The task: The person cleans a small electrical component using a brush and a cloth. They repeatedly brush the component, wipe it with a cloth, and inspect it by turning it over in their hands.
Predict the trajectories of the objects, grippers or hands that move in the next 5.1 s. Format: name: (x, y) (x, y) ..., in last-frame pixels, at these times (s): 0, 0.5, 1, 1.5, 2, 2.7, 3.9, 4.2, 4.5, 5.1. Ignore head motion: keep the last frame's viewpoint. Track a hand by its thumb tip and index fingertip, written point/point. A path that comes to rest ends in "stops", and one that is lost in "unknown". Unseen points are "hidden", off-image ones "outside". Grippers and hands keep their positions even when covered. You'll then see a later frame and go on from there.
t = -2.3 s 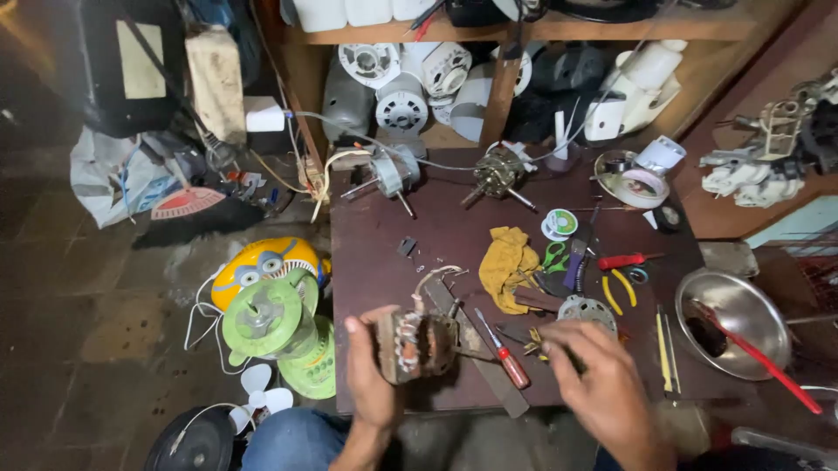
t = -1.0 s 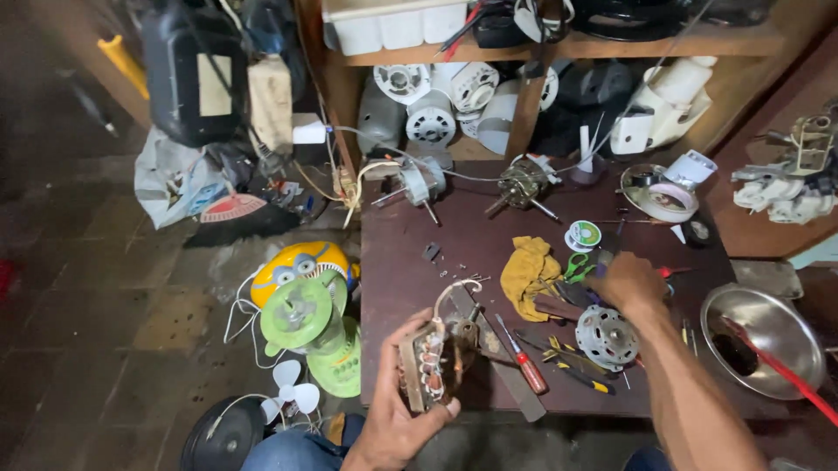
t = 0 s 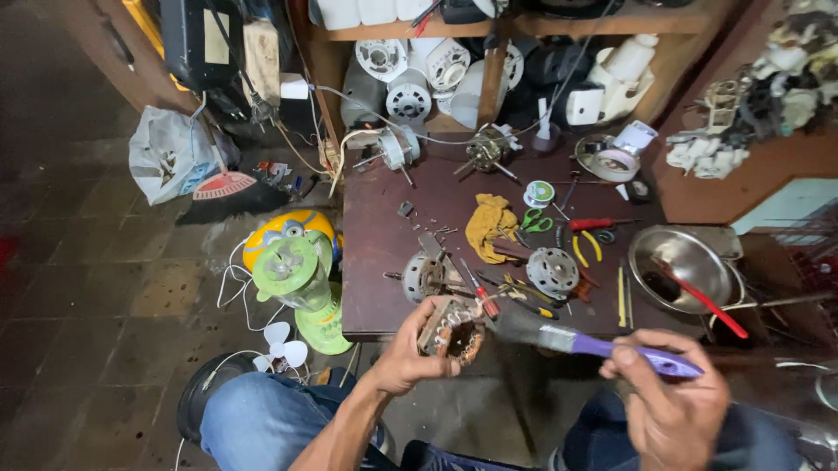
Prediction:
motor stator with copper windings: (452, 332) (467, 377) (472, 374) (471, 365) (475, 369) (466, 343) (468, 351) (464, 361) (468, 360) (468, 352)
purple-handled paintbrush: (596, 345) (574, 363) (568, 360) (570, 383) (596, 354) (534, 385) (570, 386) (563, 379) (575, 381) (568, 379)
left hand: (459, 363)/(463, 308) (461, 413)/(486, 348) (470, 403)/(492, 350) (472, 402)/(494, 343) (471, 401)/(496, 343) (504, 388)/(465, 316) (419, 350)/(474, 329) (412, 320)/(491, 342) (416, 319)/(493, 340) (423, 326)/(482, 319)
right hand: (623, 348)/(642, 337) (592, 354)/(603, 338) (580, 361)/(586, 352) (560, 390)/(567, 375) (577, 362)/(585, 354) (521, 382)/(535, 375) (563, 397)/(580, 395) (549, 396)/(562, 389) (554, 375)/(566, 374) (577, 377)/(591, 373)

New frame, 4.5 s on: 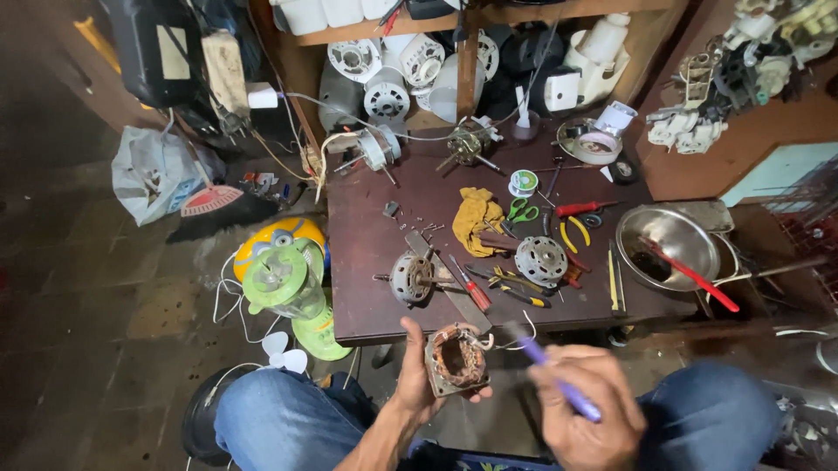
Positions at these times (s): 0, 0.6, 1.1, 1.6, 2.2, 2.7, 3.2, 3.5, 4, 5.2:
motor stator with copper windings: (457, 358) (455, 351) (442, 329) (452, 343) (452, 343) (442, 344) (435, 345) (445, 342) (445, 349) (458, 324)
purple-handled paintbrush: (553, 374) (542, 371) (516, 363) (540, 353) (567, 337) (557, 357) (545, 360) (602, 363) (551, 367) (542, 365)
left hand: (401, 322)/(481, 337) (407, 329)/(469, 316) (415, 348)/(441, 297) (483, 374)/(449, 312) (434, 333)/(469, 325) (421, 316)/(464, 328) (414, 317)/(464, 332) (408, 318)/(457, 315) (413, 364)/(441, 309) (435, 334)/(434, 301)
right hand: (536, 368)/(547, 367) (558, 369)/(571, 364) (527, 361)/(534, 357) (539, 344)/(547, 344) (585, 322)/(588, 323) (577, 370)/(584, 357) (562, 380)/(568, 373) (622, 363)/(630, 355) (553, 356)/(559, 355) (541, 357)/(549, 360)

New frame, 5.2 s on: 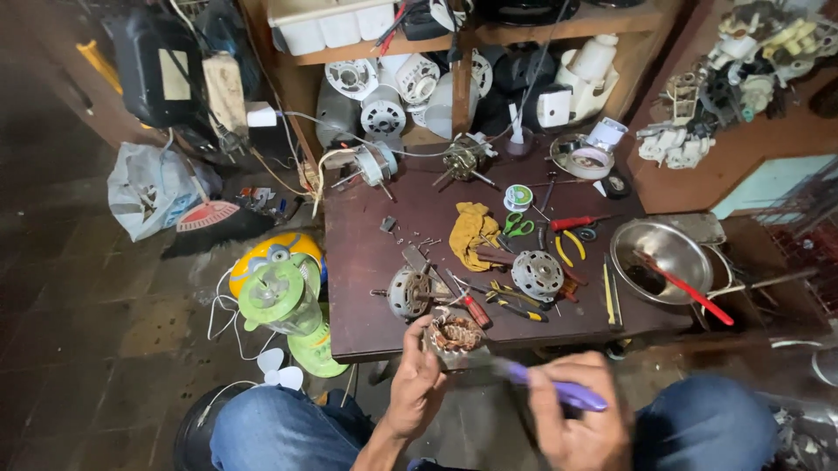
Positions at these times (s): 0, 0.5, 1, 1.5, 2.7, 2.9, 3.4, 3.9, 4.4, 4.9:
purple-handled paintbrush: (540, 382) (564, 359) (569, 379) (535, 371) (545, 385) (542, 385) (545, 387) (532, 384) (566, 369) (553, 390)
left hand: (433, 351)/(432, 316) (425, 337)/(466, 336) (424, 335)/(469, 337) (412, 333)/(465, 333) (424, 339)/(472, 340) (425, 336)/(477, 336) (415, 336)/(465, 327) (421, 333)/(466, 326) (420, 336)/(462, 320) (428, 336)/(472, 342)
right hand: (538, 374)/(546, 377) (578, 353)/(593, 358) (583, 376)/(597, 376) (544, 380)/(554, 376) (557, 391)/(563, 392) (552, 394)/(560, 393) (560, 396)/(568, 398) (548, 377)/(553, 376) (577, 370)/(586, 372) (560, 399)/(575, 396)

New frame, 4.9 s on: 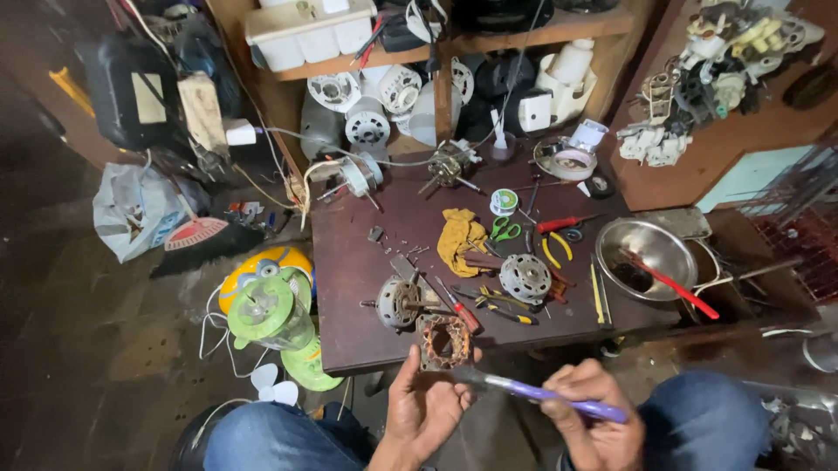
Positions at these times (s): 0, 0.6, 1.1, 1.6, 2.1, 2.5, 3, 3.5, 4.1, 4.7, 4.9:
motor stator with copper windings: (444, 341) (435, 342) (455, 366) (449, 352) (444, 355) (456, 361) (460, 369) (449, 357) (394, 260) (402, 261) (403, 262)
purple-handled paintbrush: (540, 394) (531, 411) (525, 381) (563, 401) (531, 372) (530, 378) (516, 370) (556, 363) (511, 256) (519, 236) (519, 236)
red toothbrush: (672, 285) (672, 285) (672, 285) (672, 285) (672, 285) (672, 285) (672, 285) (672, 285) (672, 285) (647, 267) (646, 264)
left hand: (417, 345)/(462, 348) (421, 360)/(423, 321) (467, 397)/(446, 336) (446, 378)/(436, 325) (435, 368)/(438, 327) (430, 345)/(482, 366) (439, 359)/(473, 359) (430, 378)/(433, 328) (371, 272)/(383, 229) (382, 279)/(388, 233) (383, 280)/(389, 233)
right hand: (547, 402)/(562, 398) (532, 406)/(542, 410) (522, 367)/(539, 366) (573, 394)/(586, 394) (537, 367)/(546, 363) (533, 383)/(546, 380) (520, 369)/(528, 364) (569, 347)/(575, 352) (517, 268)/(539, 246) (653, 276)/(673, 281) (670, 271)/(676, 285)

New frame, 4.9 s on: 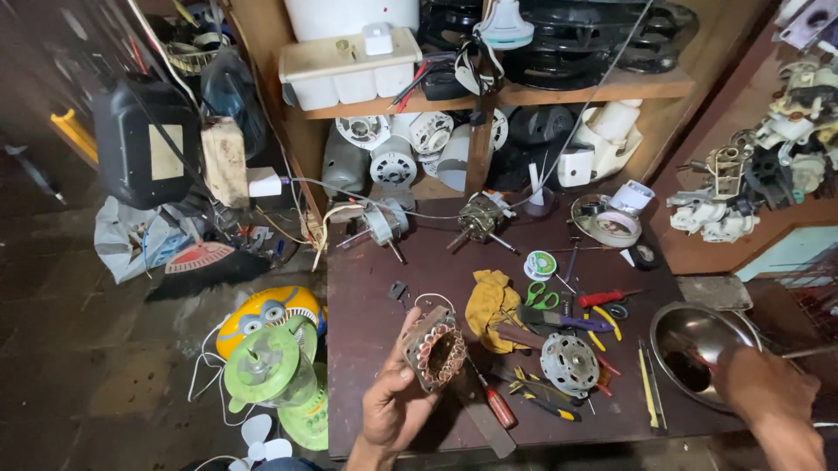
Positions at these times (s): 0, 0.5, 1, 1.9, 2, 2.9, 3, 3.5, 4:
motor stator with copper windings: (436, 351) (448, 347) (452, 359) (454, 355) (452, 354) (451, 362) (449, 361) (452, 357) (443, 352)
red toothbrush: (707, 362) (539, 378) (505, 382) (518, 393) (514, 388) (507, 417) (504, 406) (502, 403) (529, 412)
left hand: (413, 374)/(420, 311) (431, 370)/(427, 310) (441, 374)/(436, 319) (432, 355)/(440, 319) (432, 356)/(433, 316) (430, 376)/(426, 315) (427, 374)/(426, 315) (436, 367)/(429, 311) (426, 367)/(422, 309)
right hand: (730, 369)/(734, 383) (572, 409)/(557, 386) (518, 406)/(514, 370) (522, 394)/(508, 363) (531, 406)/(516, 364) (501, 401)/(503, 423) (507, 397)/(500, 401) (506, 406)/(517, 416) (503, 384)/(491, 400)

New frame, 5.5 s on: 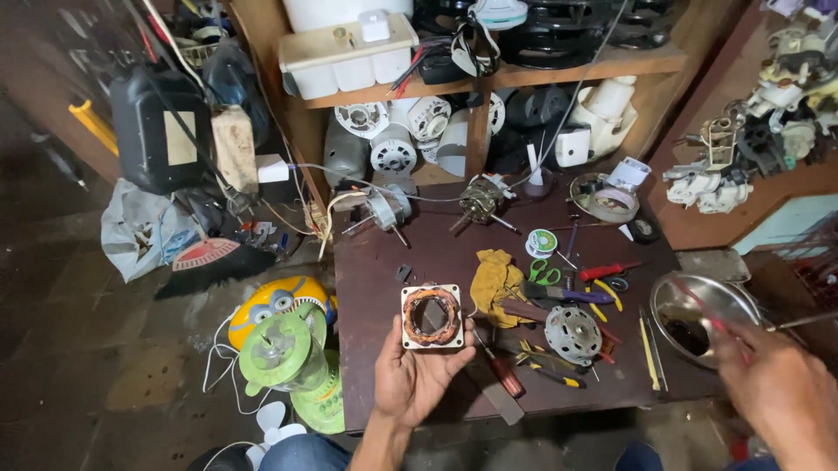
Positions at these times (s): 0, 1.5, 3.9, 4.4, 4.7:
motor stator with copper windings: (432, 317) (484, 350) (392, 308) stops
red toothbrush: (714, 321) (530, 348) (714, 345) stops
left hand: (399, 316)/(450, 300) (453, 332)/(492, 328) (358, 310)/(381, 279) stops
right hand: (719, 332)/(726, 325) (557, 373)/(535, 343) unknown

